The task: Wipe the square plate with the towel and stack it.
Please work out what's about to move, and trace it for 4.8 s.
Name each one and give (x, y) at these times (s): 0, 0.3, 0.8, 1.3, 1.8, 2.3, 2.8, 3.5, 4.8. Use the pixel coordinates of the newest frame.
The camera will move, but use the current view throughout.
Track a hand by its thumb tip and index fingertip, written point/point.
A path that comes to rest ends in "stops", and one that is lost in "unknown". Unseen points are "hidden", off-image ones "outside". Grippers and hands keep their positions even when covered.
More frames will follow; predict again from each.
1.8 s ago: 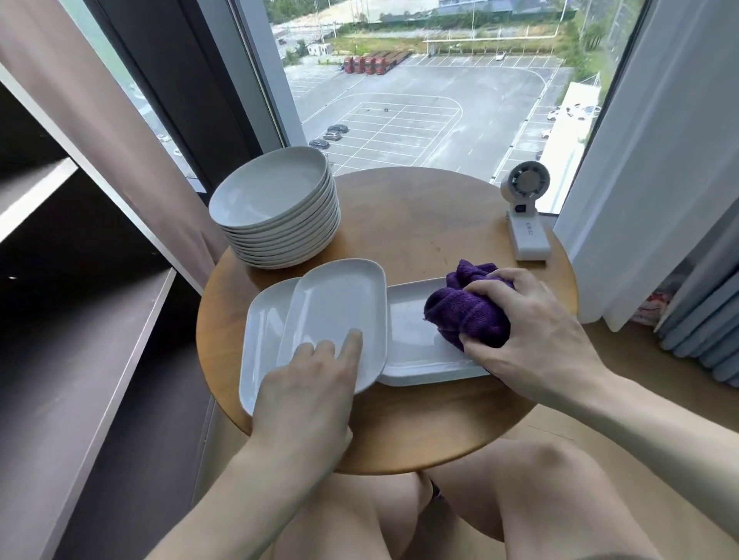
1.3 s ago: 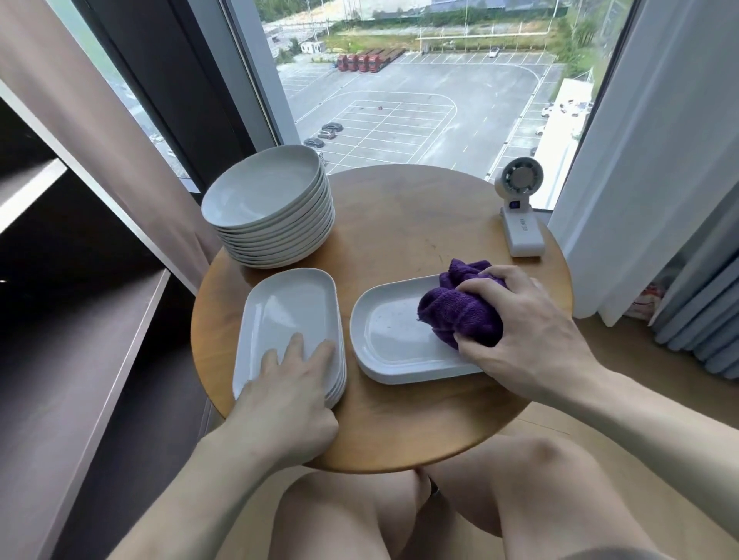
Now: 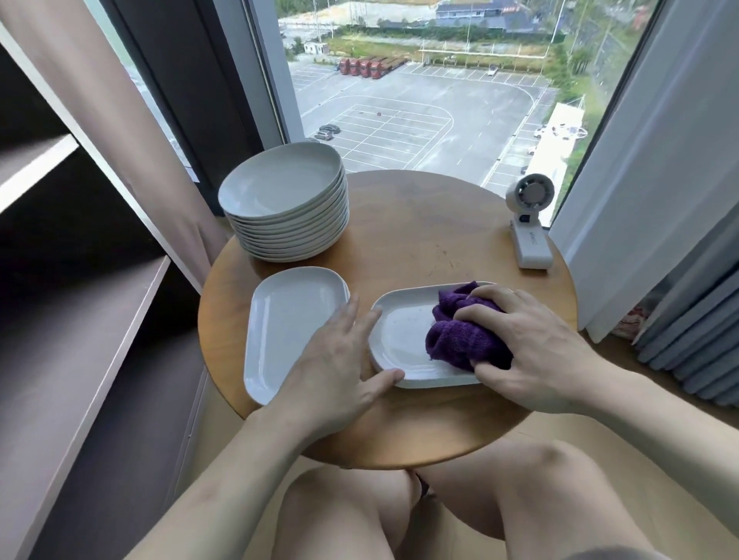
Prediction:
purple towel: (465, 330) (458, 331) (391, 320) (444, 293) (467, 322) (390, 318) (382, 318) (474, 300) (440, 333)
left hand: (401, 370)/(381, 299) (407, 376)/(375, 298) (404, 370)/(385, 307) (405, 367)/(375, 303) (408, 368)/(373, 301) (399, 366)/(384, 311) (392, 365)/(355, 283) (405, 368)/(376, 300) (409, 370)/(386, 310)
right hand: (471, 364)/(448, 318) (464, 361)/(445, 316) (385, 347)/(386, 308) (438, 317)/(447, 280) (466, 352)/(468, 312) (390, 343)/(387, 305) (382, 348)/(380, 321) (468, 322)/(474, 291) (442, 354)/(434, 326)

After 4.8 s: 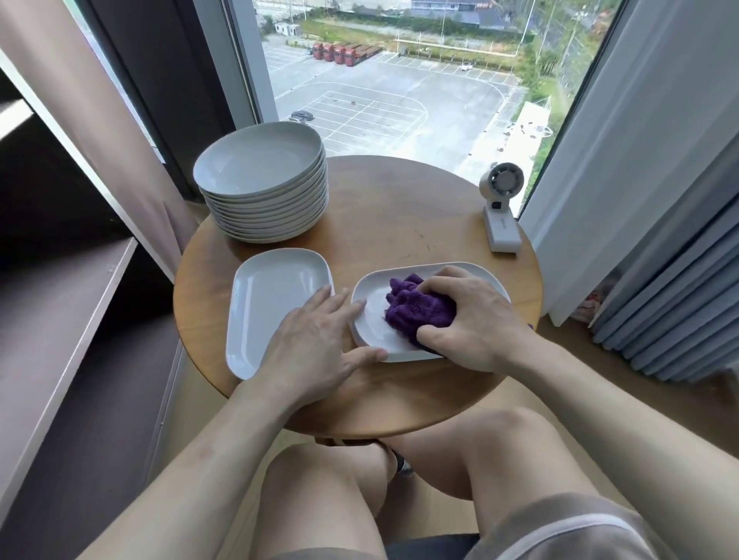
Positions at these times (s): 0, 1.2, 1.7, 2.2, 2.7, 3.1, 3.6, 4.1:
purple towel: (417, 309) (373, 311) (443, 290) (412, 283) (392, 301) (451, 294) (445, 293) (450, 290)
left hand: (387, 345)/(365, 289) (385, 346)/(367, 296) (385, 347)/(350, 284) (384, 347)/(362, 295) (385, 344)/(369, 303) (381, 334)/(364, 292) (373, 335)/(361, 301) (377, 336)/(366, 310)
right hand: (419, 328)/(411, 303) (373, 336)/(370, 303) (437, 309)/(444, 280) (393, 300)/(419, 278) (380, 327)/(398, 295) (439, 322)/(448, 283) (435, 320)/(439, 283) (437, 317)/(442, 280)

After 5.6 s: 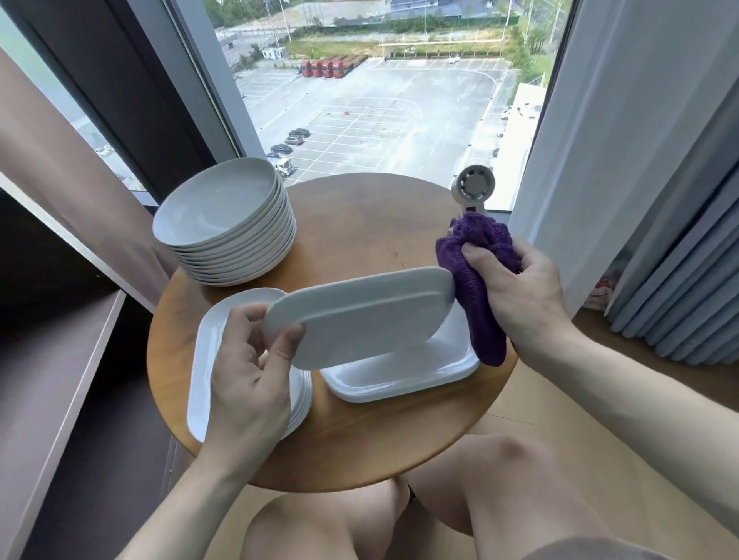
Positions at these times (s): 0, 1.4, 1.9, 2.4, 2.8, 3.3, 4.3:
purple towel: (476, 268) (356, 351) (364, 306) (337, 337) (371, 293) (447, 264) (337, 372)
white rounded rectangular plate: (360, 316) hidden (361, 377) (408, 278) (347, 361) (371, 327) (369, 308)
right hand: (467, 244)/(467, 244) (351, 403)/(344, 326) (352, 350)/(347, 279) (348, 389)/(321, 319) (373, 338)/(354, 269) (432, 278)/(435, 245) (349, 422)/(321, 362)

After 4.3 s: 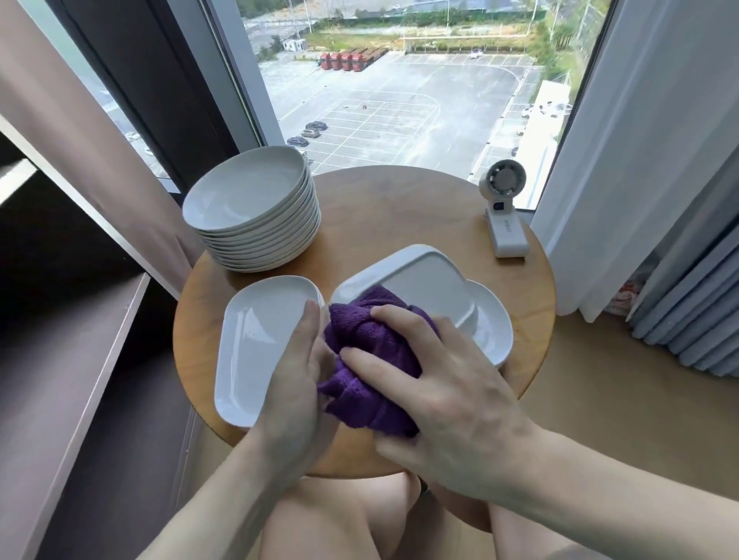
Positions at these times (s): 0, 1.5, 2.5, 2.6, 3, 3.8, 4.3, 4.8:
purple towel: (369, 360) (454, 293) (445, 310) (444, 310) (443, 311) (433, 314) (362, 319) (362, 340)
white rounded rectangular plate: (406, 298) (387, 324) (306, 309) (302, 315) (277, 334) (267, 344) stops
left hand: (315, 297)/(379, 294) (366, 362)/(359, 306) (317, 365)/(332, 329) (313, 383)/(326, 341) (314, 409)/(338, 327) (392, 386)/(380, 340) (367, 373)/(344, 329) (367, 369)/(341, 295)
right hand: (381, 411)/(353, 349) (448, 325)/(441, 272) (443, 343)/(437, 292) (443, 343)/(437, 292) (442, 344)/(435, 294) (427, 346)/(433, 297) (345, 346)/(363, 326) (358, 373)/(366, 346)

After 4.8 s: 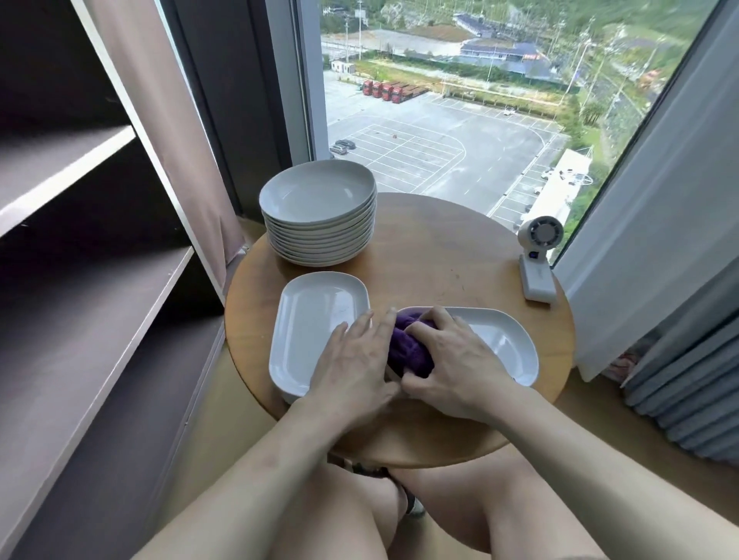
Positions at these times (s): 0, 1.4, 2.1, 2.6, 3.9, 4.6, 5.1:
purple towel: (409, 343) (406, 336) (488, 346) (458, 329) (475, 321) (452, 349) (487, 344)
left hand: (407, 370)/(395, 301) (410, 379)/(387, 302) (423, 383)/(403, 335) (423, 391)/(407, 326) (421, 387)/(404, 349) (423, 386)/(404, 347) (417, 392)/(405, 332)
right hand: (403, 371)/(408, 350) (396, 359)/(408, 333) (477, 366)/(479, 341) (446, 344)/(462, 324) (458, 333)/(484, 316) (441, 366)/(454, 346) (472, 365)/(485, 331)

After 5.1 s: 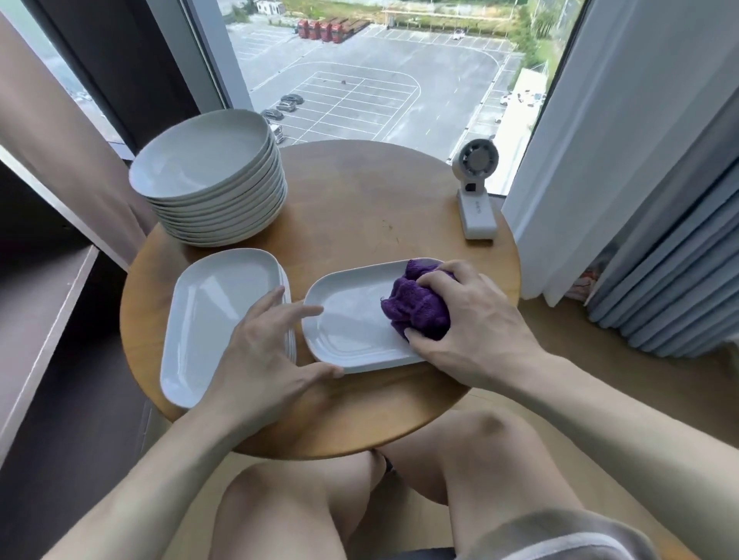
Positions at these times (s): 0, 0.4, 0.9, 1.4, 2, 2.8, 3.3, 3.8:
purple towel: (416, 303) (415, 296) (418, 291) (462, 266) (483, 257) (434, 272) (361, 324) (362, 307)
white rounded rectangular plate: (372, 315) (370, 301) (367, 291) (370, 293) (357, 293) (365, 310) (370, 305) (375, 299)
left hand: (343, 371)/(322, 306) (349, 356)/(326, 298) (318, 328)/(322, 302) (309, 311)/(296, 281) (302, 299)/(290, 286) (334, 350)/(341, 294) unknown
right hand: (400, 330)/(414, 287) (401, 321)/(414, 280) (404, 323)/(413, 275) (433, 269)/(451, 250) (461, 242)/(469, 236) (410, 291)/(425, 256) (356, 374)/(351, 299) (354, 358)/(346, 288)

